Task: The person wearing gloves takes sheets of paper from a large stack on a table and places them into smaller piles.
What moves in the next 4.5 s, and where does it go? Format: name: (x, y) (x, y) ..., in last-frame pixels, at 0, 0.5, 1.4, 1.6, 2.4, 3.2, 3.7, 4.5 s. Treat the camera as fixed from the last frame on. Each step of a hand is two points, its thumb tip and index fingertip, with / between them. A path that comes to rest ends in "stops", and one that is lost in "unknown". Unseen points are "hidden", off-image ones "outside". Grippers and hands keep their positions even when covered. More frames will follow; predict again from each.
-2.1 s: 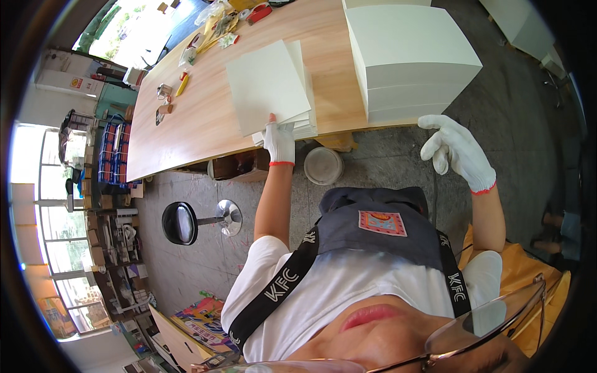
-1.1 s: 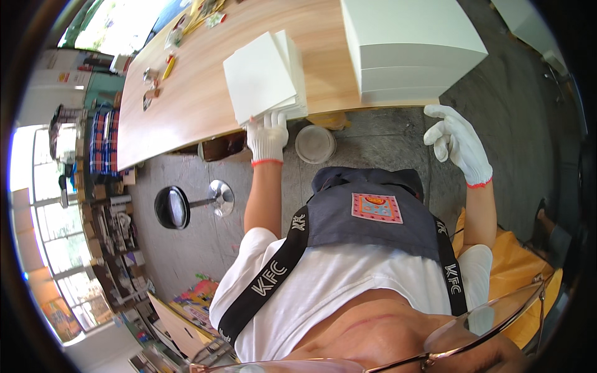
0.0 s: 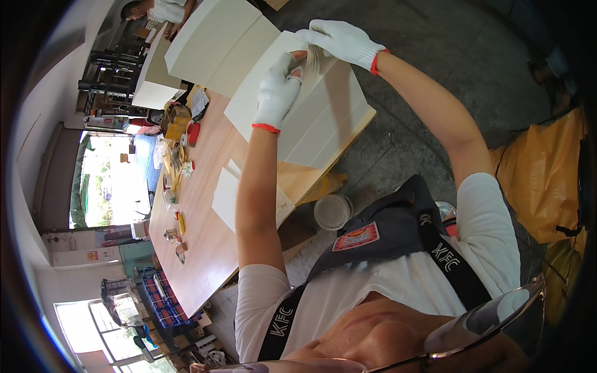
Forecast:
left hand: (300, 70)/(300, 55) (307, 71)/(301, 54) (305, 66)/(304, 51) (313, 75)/(306, 58) (303, 64)/(309, 57) (313, 75)/(319, 50) (310, 65)/(308, 47) (313, 65)/(307, 47)
right hand: (301, 35)/(322, 45) (311, 34)/(319, 39) (313, 33)/(322, 39) (313, 33)/(322, 39) (313, 42)/(328, 44) (330, 30)/(344, 36) (326, 52)/(338, 46) (320, 36)/(324, 43)

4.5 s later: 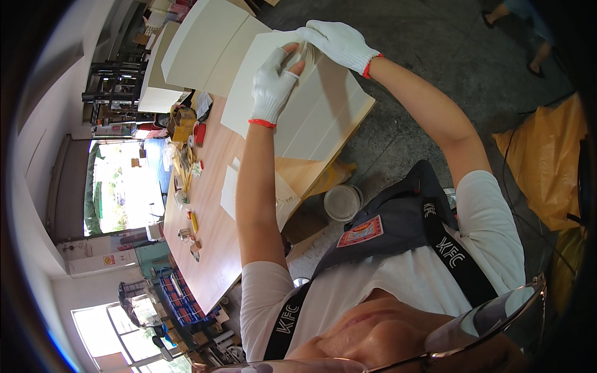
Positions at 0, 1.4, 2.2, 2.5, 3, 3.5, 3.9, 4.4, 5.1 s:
bunch of white paper sheets: (262, 82) (262, 83) (264, 81) (265, 79) (263, 85) (293, 99) (274, 156) (244, 198) (237, 197)
left hand: (300, 62)/(294, 45) (301, 60)/(302, 53) (299, 57)/(304, 50) (310, 66)/(303, 52) (304, 64)/(295, 39) (278, 162)/(296, 143) (275, 208)/(267, 193) (258, 212)/(253, 213) (260, 208)/(244, 190)
right hand: (304, 33)/(310, 39) (305, 33)/(314, 38) (309, 39)/(318, 36) (310, 34)/(319, 37) (296, 36)/(295, 56) (346, 57)/(335, 56) (334, 81)/(327, 90) (336, 105)/(327, 113) (358, 63)/(349, 71)

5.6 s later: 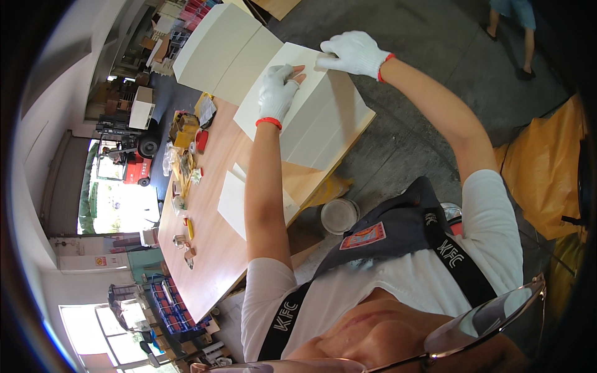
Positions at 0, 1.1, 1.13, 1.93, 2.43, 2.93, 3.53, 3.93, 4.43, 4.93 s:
left hand: (300, 78)/(302, 72) (311, 79)/(305, 63) (312, 80)/(305, 64) (300, 72)/(304, 58) (311, 80)/(306, 67) (301, 72)/(306, 62) (311, 83)/(306, 67) (311, 82)/(310, 57) (310, 75)/(305, 60) (313, 78)/(309, 62)
right hand: (319, 62)/(337, 54) (318, 50)/(317, 49) (318, 51)/(316, 49) (322, 63)/(334, 56) (312, 47)/(320, 54) (323, 62)/(332, 54) (313, 49)/(323, 56) (325, 60)/(343, 59) (313, 60)/(324, 55) (316, 51)/(320, 56)

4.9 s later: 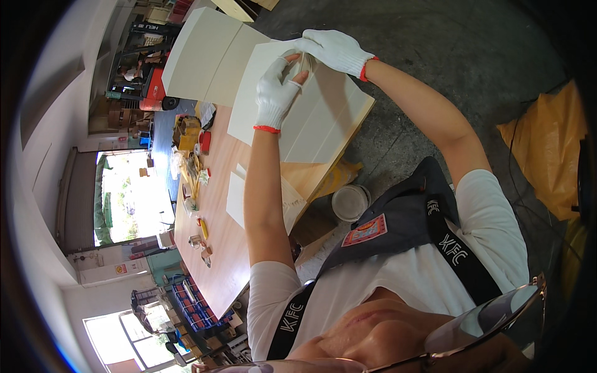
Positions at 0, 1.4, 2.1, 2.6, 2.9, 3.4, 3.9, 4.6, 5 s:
bunch of white paper sheets: (265, 92) (266, 92) (266, 92) (267, 91) (267, 91) (266, 94) (305, 124) (244, 202) (251, 203)
left hand: (302, 72)/(296, 56) (300, 67)/(300, 59) (295, 66)/(299, 54) (301, 69)/(302, 60) (306, 74)/(302, 58) (315, 84)/(290, 57) (285, 173)/(294, 155) (258, 216)/(254, 216) (261, 222)/(262, 215)
right hand: (301, 44)/(308, 47) (302, 43)/(312, 47) (316, 51)/(331, 46) (308, 45)/(318, 48) (308, 42)/(319, 46) (297, 50)/(299, 62) (351, 70)/(344, 73) (348, 109)/(336, 117) (356, 106)/(344, 111)

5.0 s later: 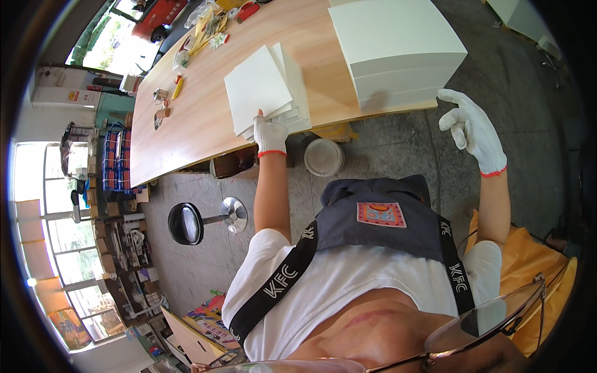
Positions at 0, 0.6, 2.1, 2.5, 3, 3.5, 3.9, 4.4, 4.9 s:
bunch of white paper sheets: (258, 90) (270, 82) stops
left hand: (256, 113)/(260, 108) (409, 44)/(420, 31) (429, 36)/(438, 23) (427, 39)/(433, 25) (429, 46)/(434, 30) (429, 35)/(436, 24) (428, 42)/(439, 29) (429, 45)/(434, 35) (431, 47)/(435, 34)
right hand: (457, 103)/(439, 94) (471, 49)/(470, 53) (447, 27)/(443, 22) (448, 27)/(444, 22) (447, 29)/(443, 21) (447, 28)/(443, 23) (466, 33)/(459, 40) (456, 37)/(456, 47) (457, 38)/(457, 49)

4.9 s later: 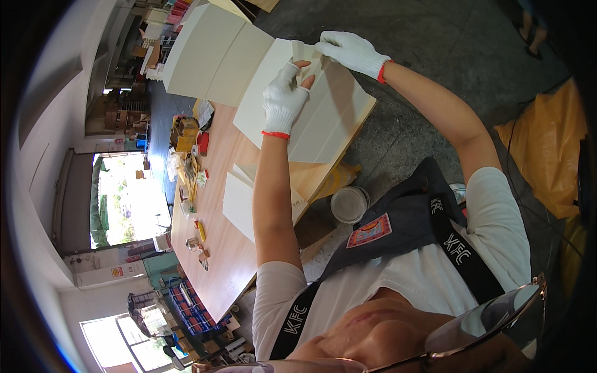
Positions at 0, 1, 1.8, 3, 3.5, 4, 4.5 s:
bunch of white paper sheets: (271, 94) (268, 92) (269, 93) (270, 94) (270, 93) (267, 98) (306, 123)
left hand: (312, 78)/(304, 64) (302, 66)/(295, 53) (299, 69)/(302, 61) (311, 74)/(302, 59) (315, 77)/(306, 56) (316, 77)/(302, 53) (292, 169)/(299, 153)
right hand: (318, 46)/(331, 51) (306, 44)/(319, 53) (306, 44)/(312, 49) (310, 45)/(308, 47) (311, 36)/(319, 49) (302, 57)/(303, 69) (355, 66)/(350, 73)

